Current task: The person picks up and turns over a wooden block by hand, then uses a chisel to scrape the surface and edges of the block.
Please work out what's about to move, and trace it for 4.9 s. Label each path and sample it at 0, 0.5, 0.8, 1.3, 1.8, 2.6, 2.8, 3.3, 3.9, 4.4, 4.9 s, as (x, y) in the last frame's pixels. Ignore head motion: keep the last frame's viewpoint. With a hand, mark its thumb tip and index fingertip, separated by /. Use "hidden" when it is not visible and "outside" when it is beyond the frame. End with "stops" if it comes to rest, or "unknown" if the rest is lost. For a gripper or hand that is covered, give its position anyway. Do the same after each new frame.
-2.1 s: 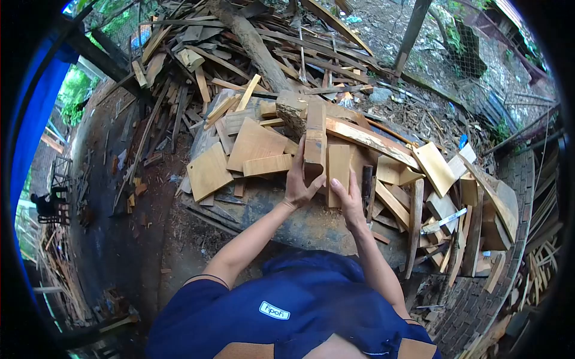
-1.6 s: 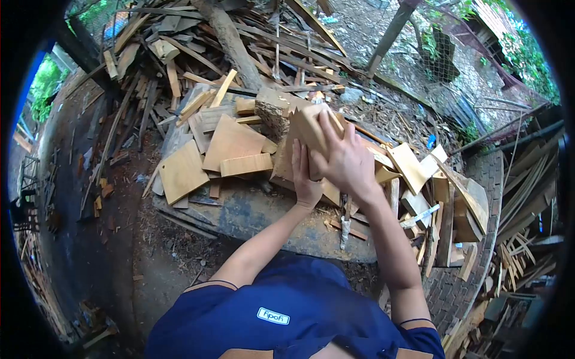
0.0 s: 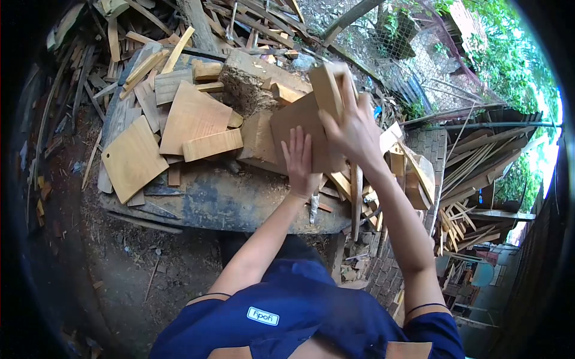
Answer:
thick reddish-brown wooden block: (304, 133) (305, 127) (306, 123) (306, 121) (313, 121) (306, 124) (290, 132) (316, 123) (306, 116) (355, 162) (306, 166)
small wooden hand plane: (332, 95) (329, 80) (343, 133) (337, 144) (353, 91) (284, 201) (288, 201) stops
left hand: (323, 151)/(306, 127) (326, 150)/(308, 126) (325, 148)/(312, 122) (323, 150)/(308, 122) (325, 152)/(309, 122) (309, 159)/(297, 128) (290, 170)/(285, 143) (311, 155)/(293, 129) (308, 150)/(296, 126) (343, 191)/(347, 160) (312, 188)/(326, 177)
right hand: (321, 118)/(349, 79) (323, 100)/(345, 67) (338, 154)/(359, 111) (332, 159)/(352, 112) (349, 90)/(358, 81) (282, 205)/(296, 183) (299, 187)/(305, 175) (342, 119)/(325, 103) (347, 145)/(334, 142) (360, 166)/(333, 162) (334, 177)/(325, 167)

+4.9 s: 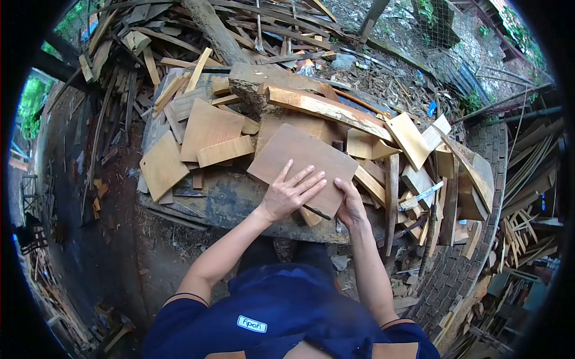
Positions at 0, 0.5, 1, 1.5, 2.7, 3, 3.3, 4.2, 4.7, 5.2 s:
thick reddish-brown wooden block: (303, 169) (290, 151) (289, 152) (289, 151) (268, 149) (269, 148) (277, 142) (286, 139) (284, 148) (290, 149)
wide flat chisel with dark handle: (413, 225) (413, 225) (413, 225) (413, 225) (414, 228) (427, 232) (417, 230) (324, 206) (312, 177) (319, 189)
left hand: (307, 193)/(323, 180) (238, 151)/(243, 122) (260, 135)/(244, 130) (247, 134)/(244, 133) (232, 136)/(231, 130) (239, 135)/(236, 130) (283, 142)/(284, 140) (257, 131)/(246, 117) (333, 218)/(330, 212) (296, 171)/(292, 152)
right hand: (336, 180)/(334, 170) (311, 171)/(313, 177) (315, 176)/(326, 181) (348, 189)/(348, 187) (390, 229)/(399, 234) (405, 234)/(410, 237) (389, 238)/(397, 234) (308, 218)/(310, 205) (334, 212)/(320, 226) (317, 210)/(327, 193)

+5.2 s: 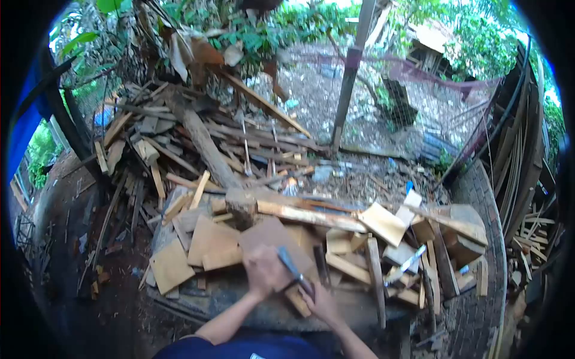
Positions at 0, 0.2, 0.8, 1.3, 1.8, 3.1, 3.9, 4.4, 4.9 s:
wide flat chisel with dark handle: (296, 272) (290, 274) (289, 288) (277, 264) (266, 254) (290, 274) (280, 229) (294, 240) (279, 222)
left hand: (280, 265)/(276, 252) (254, 248)/(248, 243) (314, 314)/(316, 303) (306, 281)/(302, 282) (295, 268)/(294, 269) (319, 291)/(312, 294) (305, 243)/(298, 249) (323, 254)/(313, 263) (307, 229)/(300, 239)
right hand: (304, 295)/(311, 282) (296, 300)/(304, 280) (307, 314)/(309, 301) (297, 295)/(299, 286) (287, 284)/(291, 272) (308, 309)/(311, 299) (294, 259)/(297, 249) (312, 273)/(315, 267) (299, 249)/(301, 240)

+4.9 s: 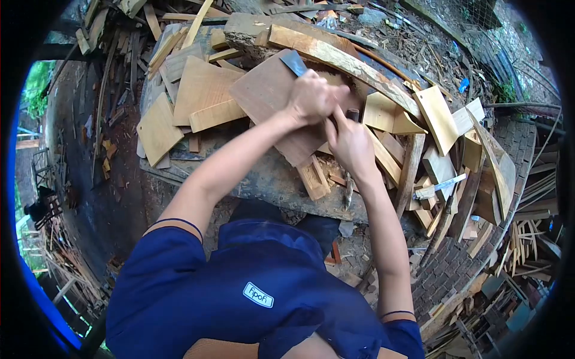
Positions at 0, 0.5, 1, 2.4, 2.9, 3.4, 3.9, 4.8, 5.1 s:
thick reddish-brown wooden block: (280, 106) (280, 106) (287, 91) (299, 99) stops
wide flat chisel with dark handle: (301, 74) (327, 95) (332, 122) (292, 166) (276, 146) (271, 147) (277, 142) (303, 163) (291, 99)
left hand: (347, 93)/(331, 103) (370, 121)/(356, 128) (255, 60)/(250, 61) (323, 221)/(309, 205) (317, 189)/(300, 184) (312, 197)/(301, 188) (319, 186)/(305, 184) (337, 209)/(322, 199) (332, 133)/(320, 135)
right hand: (328, 122)/(333, 107) (350, 147)/(354, 133) (337, 152)/(352, 130) (301, 218)/(307, 212) (285, 202)/(295, 193) (280, 205)/(290, 199) (288, 201)/(298, 195) (305, 217)/(313, 214) (302, 159)/(310, 161)

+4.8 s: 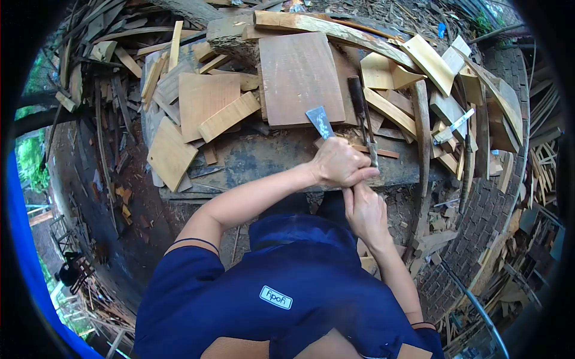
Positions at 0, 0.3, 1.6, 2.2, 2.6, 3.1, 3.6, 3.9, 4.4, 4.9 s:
wide flat chisel with dark handle: (326, 133) (296, 77) (336, 123) (332, 100) (338, 125) (331, 114) (318, 104) (283, 55) (273, 59) (274, 68)
left hand: (373, 165)/(354, 163) (344, 96)/(332, 104) (387, 157)/(366, 160) (387, 126)/(362, 137) (385, 161)/(366, 159) (380, 146)/(365, 147) (373, 131)/(356, 138) (335, 61)/(321, 78) (323, 67)/(316, 78) (328, 77)/(311, 94)
right hand: (344, 183)/(350, 180) (324, 128)/(332, 129) (357, 175)/(362, 173) (359, 149)/(366, 148) (357, 173)/(363, 174) (355, 165)/(361, 162) (343, 148)/(349, 142) (310, 91)/(320, 88) (300, 96)/(309, 92) (301, 107)/(311, 105)

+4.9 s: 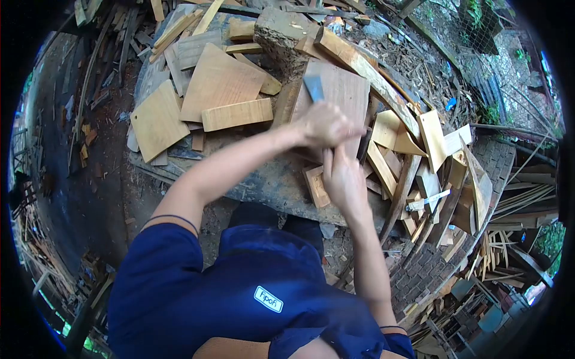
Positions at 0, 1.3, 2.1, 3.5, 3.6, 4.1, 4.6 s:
wide flat chisel with dark handle: (317, 98) (317, 97) (306, 174) (305, 148) (305, 165) (310, 150) (317, 132)
left hand: (362, 134)/(336, 137) (358, 128)/(336, 131) (349, 219)/(326, 212) (340, 187)/(332, 183) (345, 203)/(329, 200) (350, 189)/(335, 188) (357, 170)/(342, 169)
right hand: (326, 151)/(333, 149) (325, 146)/(331, 145) (316, 230)/(322, 225) (312, 204)/(320, 193) (311, 218)/(317, 209) (318, 206)/(325, 198) (326, 187)/(333, 180)

